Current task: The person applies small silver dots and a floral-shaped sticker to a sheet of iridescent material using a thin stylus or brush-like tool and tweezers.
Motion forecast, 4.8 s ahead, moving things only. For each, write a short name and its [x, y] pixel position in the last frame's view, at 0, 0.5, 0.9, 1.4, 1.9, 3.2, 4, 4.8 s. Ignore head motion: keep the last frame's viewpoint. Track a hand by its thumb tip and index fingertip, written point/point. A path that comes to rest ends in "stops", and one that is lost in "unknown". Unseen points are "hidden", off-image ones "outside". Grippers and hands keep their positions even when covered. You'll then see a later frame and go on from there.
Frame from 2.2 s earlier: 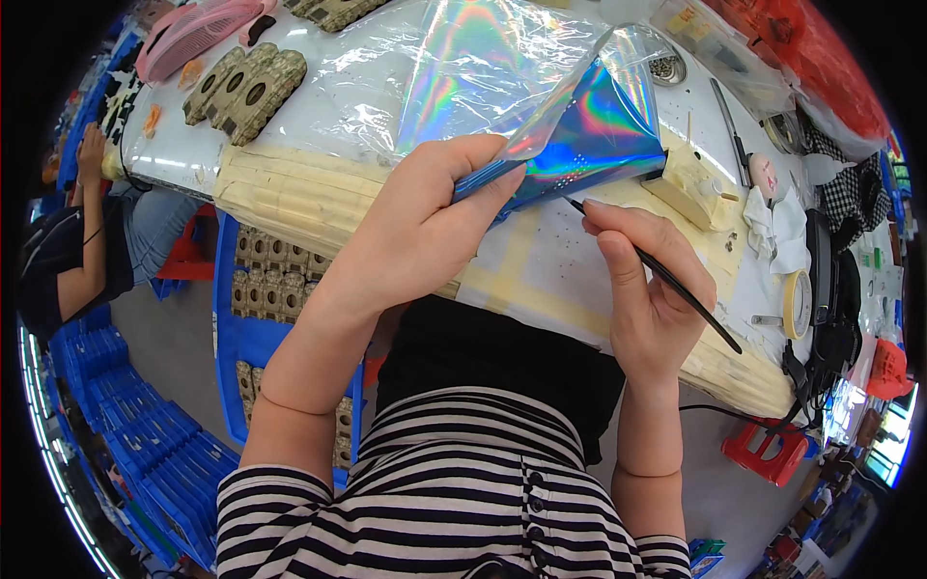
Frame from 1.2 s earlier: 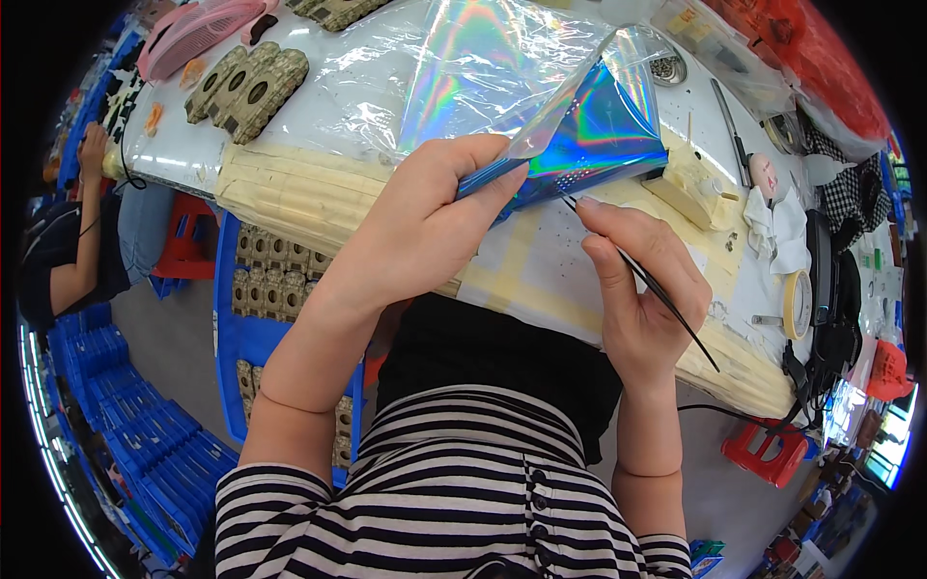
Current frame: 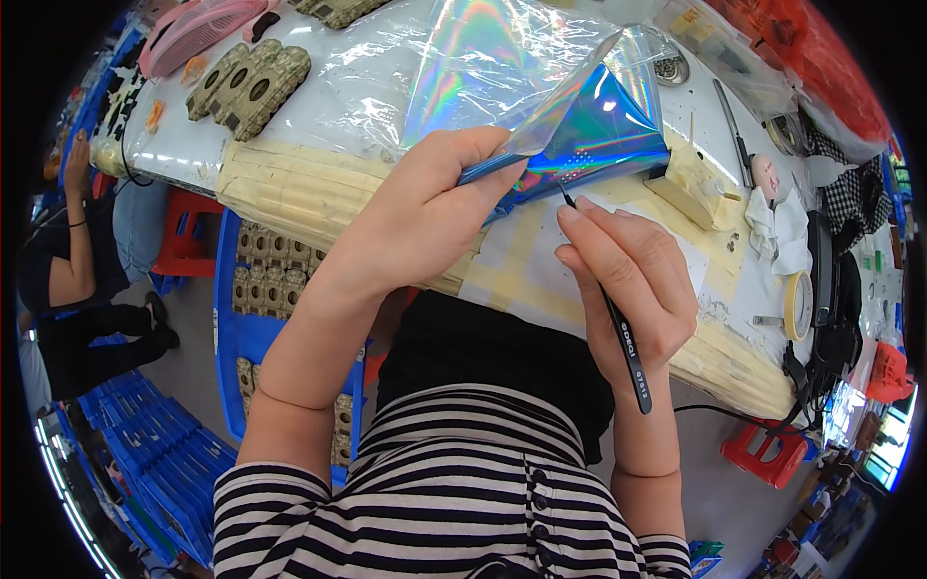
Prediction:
black tweezers: [611, 304] [614, 305] [606, 304] [608, 305] [613, 308] [619, 310] [675, 282] [687, 275]
left hand: [522, 171]/[508, 150] [526, 170]/[516, 145] [525, 170]/[513, 150] [527, 172]/[514, 151] [524, 171]/[519, 149] [530, 163]/[515, 146] [526, 164]/[510, 145] [516, 146]/[520, 128]
right hand: [558, 249]/[570, 213] [562, 249]/[574, 216] [557, 250]/[567, 211] [558, 249]/[569, 214] [553, 250]/[575, 219] [560, 251]/[581, 222] [618, 245]/[612, 245] [619, 241]/[618, 241]

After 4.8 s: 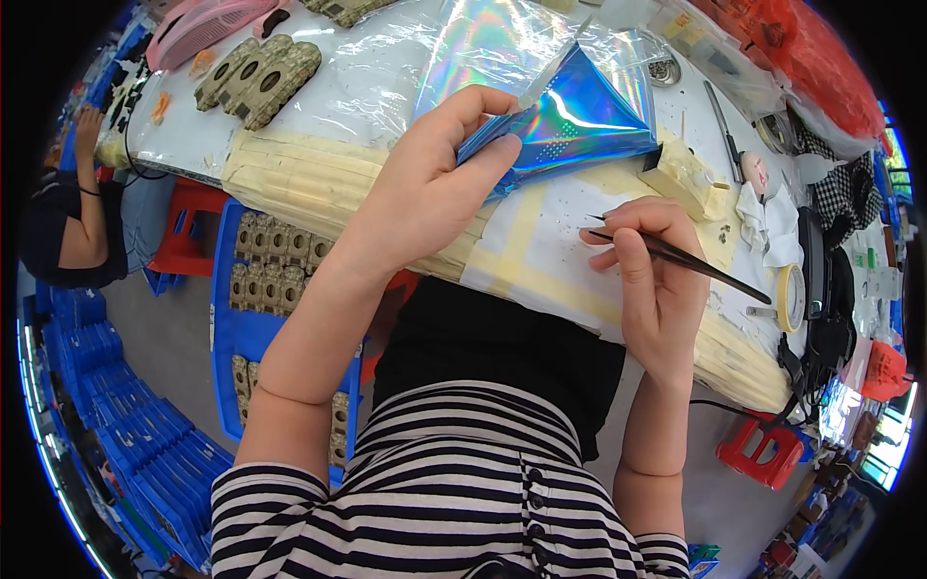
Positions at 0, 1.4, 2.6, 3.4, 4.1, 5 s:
iridescent holographic sheet: [542, 98] [548, 100] [522, 160] stops
black tweezers: [681, 259] [701, 240] [674, 193] [668, 193] [661, 190] [661, 188]
left hand: [517, 138]/[521, 123] [528, 158]/[531, 125] [520, 257]/[534, 243] [505, 273]/[540, 239] stops
right hand: [615, 227]/[614, 228] [632, 212]/[641, 175] [593, 210]/[608, 207] [586, 212]/[604, 208] [584, 201]/[600, 202] [584, 197]/[600, 199]

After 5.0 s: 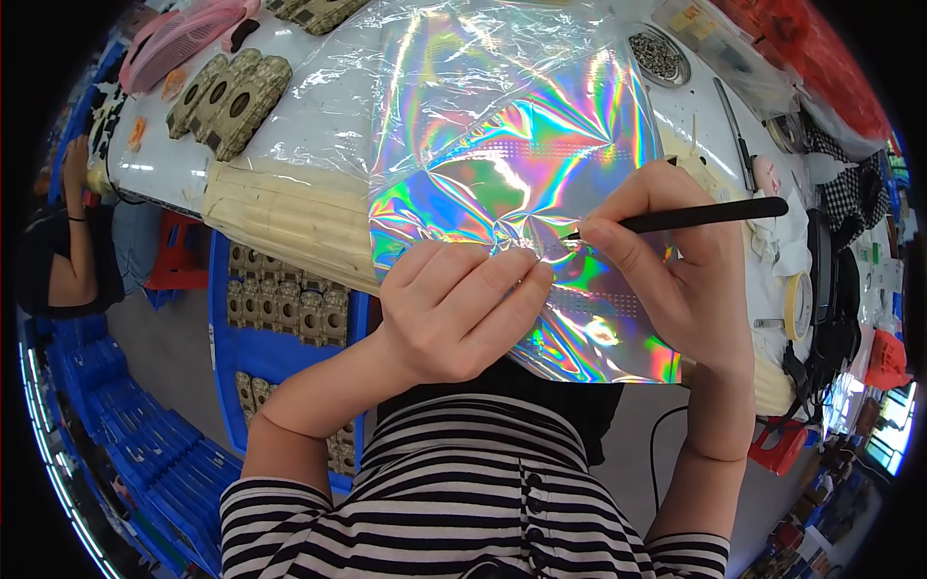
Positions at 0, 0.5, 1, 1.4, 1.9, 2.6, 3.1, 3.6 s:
right hand: [592, 229]/[609, 229] [592, 229]/[607, 227] [585, 233]/[601, 230] [584, 235]/[604, 233] [580, 236]/[599, 232] stops

